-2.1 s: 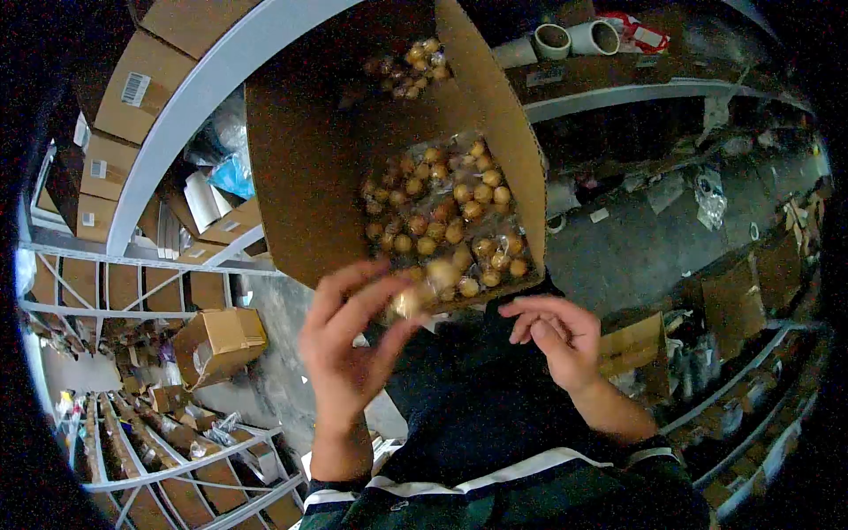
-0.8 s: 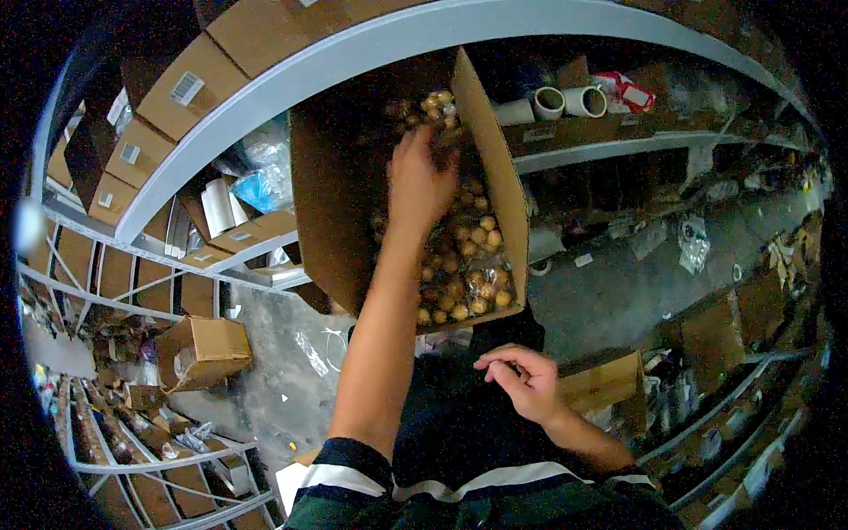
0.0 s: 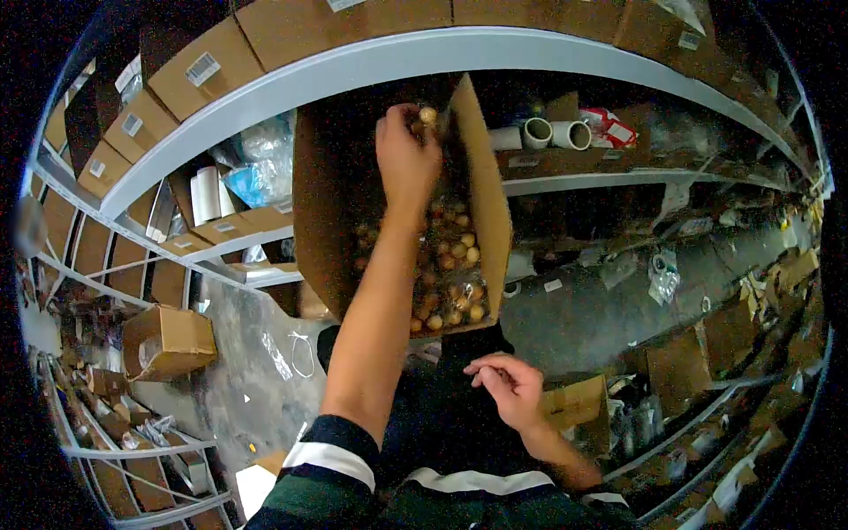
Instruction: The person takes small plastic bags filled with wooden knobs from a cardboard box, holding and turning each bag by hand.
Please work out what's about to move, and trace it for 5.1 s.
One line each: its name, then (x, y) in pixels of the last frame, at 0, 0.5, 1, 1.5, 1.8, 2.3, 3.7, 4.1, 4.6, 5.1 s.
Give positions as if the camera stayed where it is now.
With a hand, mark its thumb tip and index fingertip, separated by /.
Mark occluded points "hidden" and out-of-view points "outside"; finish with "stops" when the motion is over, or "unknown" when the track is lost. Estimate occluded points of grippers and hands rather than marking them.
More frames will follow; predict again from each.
small plastic bag of wooden knobs: (424, 122) (421, 347) (398, 377) (397, 376) (409, 367) (415, 369) (415, 366) (413, 361) (404, 373) (405, 366)
left hand: (429, 136)/(408, 109) (414, 365)/(403, 329) (398, 385)/(394, 355) (391, 377)/(389, 358) (394, 370)/(394, 363) (406, 387)/(398, 374) (412, 395)/(404, 378) (410, 389)/(406, 373) (396, 376)/(394, 363) (401, 383)/(395, 356)
right hand: (484, 373)/(475, 367) (439, 360)/(443, 332) (414, 377)/(413, 361) (408, 376)/(409, 357) (409, 383)/(406, 364) (417, 377)/(415, 370) (419, 380)/(418, 367) (416, 380)/(419, 365) (419, 384)/(420, 370) (411, 388)/(415, 374)

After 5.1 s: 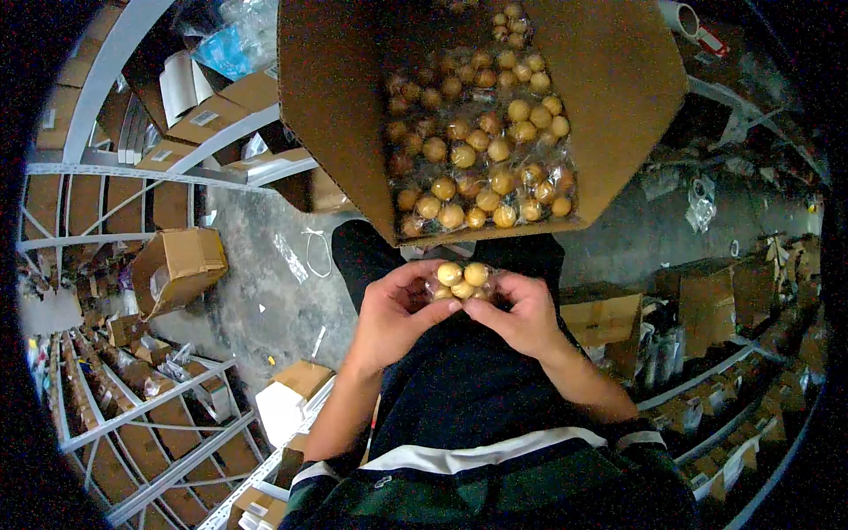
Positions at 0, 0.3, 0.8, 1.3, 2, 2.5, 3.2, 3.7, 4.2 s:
small plastic bag of wooden knobs: (460, 281) (455, 286) (463, 297) (456, 303) (476, 285) (494, 312) (538, 155) (504, 39) hidden
left hand: (451, 304)/(442, 265) (449, 311)/(443, 269) (462, 313)/(457, 273) (467, 322)/(457, 268) (463, 294)/(456, 263) (502, 318)/(489, 293) (506, 188)/(527, 135) (507, 60)/(515, 27) (505, 18)/(498, 5)
right hand: (464, 312)/(469, 290) (468, 313)/(472, 298) (480, 279)/(479, 280) (479, 284)/(477, 284) (507, 287)/(506, 283) (509, 318)/(506, 293) (560, 289)/(560, 251) (570, 293)/(562, 282) (569, 291)/(560, 283)

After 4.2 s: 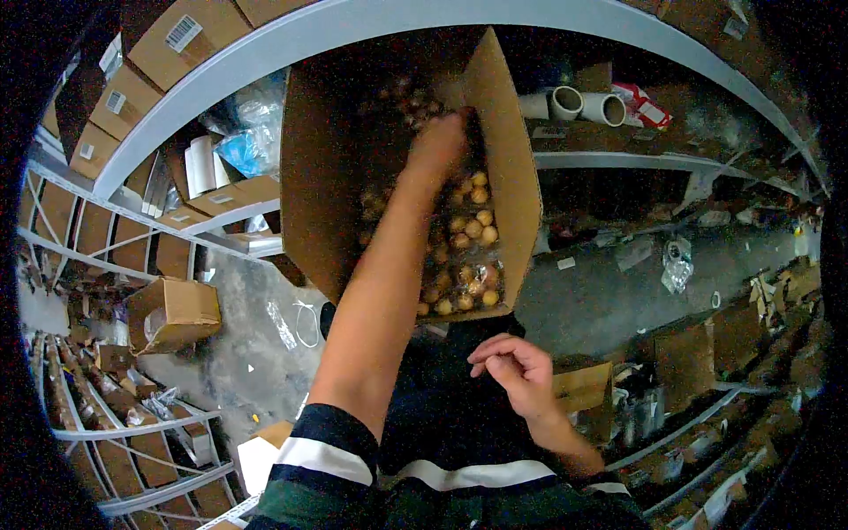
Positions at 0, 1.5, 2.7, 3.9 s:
small plastic bag of wooden knobs: (464, 130) (390, 374) (401, 372) (414, 359)
left hand: (458, 135)/(454, 122) (381, 377)/(376, 361) (400, 378)/(397, 358) (399, 368)/(394, 350)
right hand: (488, 362)/(481, 356) (412, 385)/(412, 373) (419, 379)/(422, 372) (417, 369)/(426, 339)

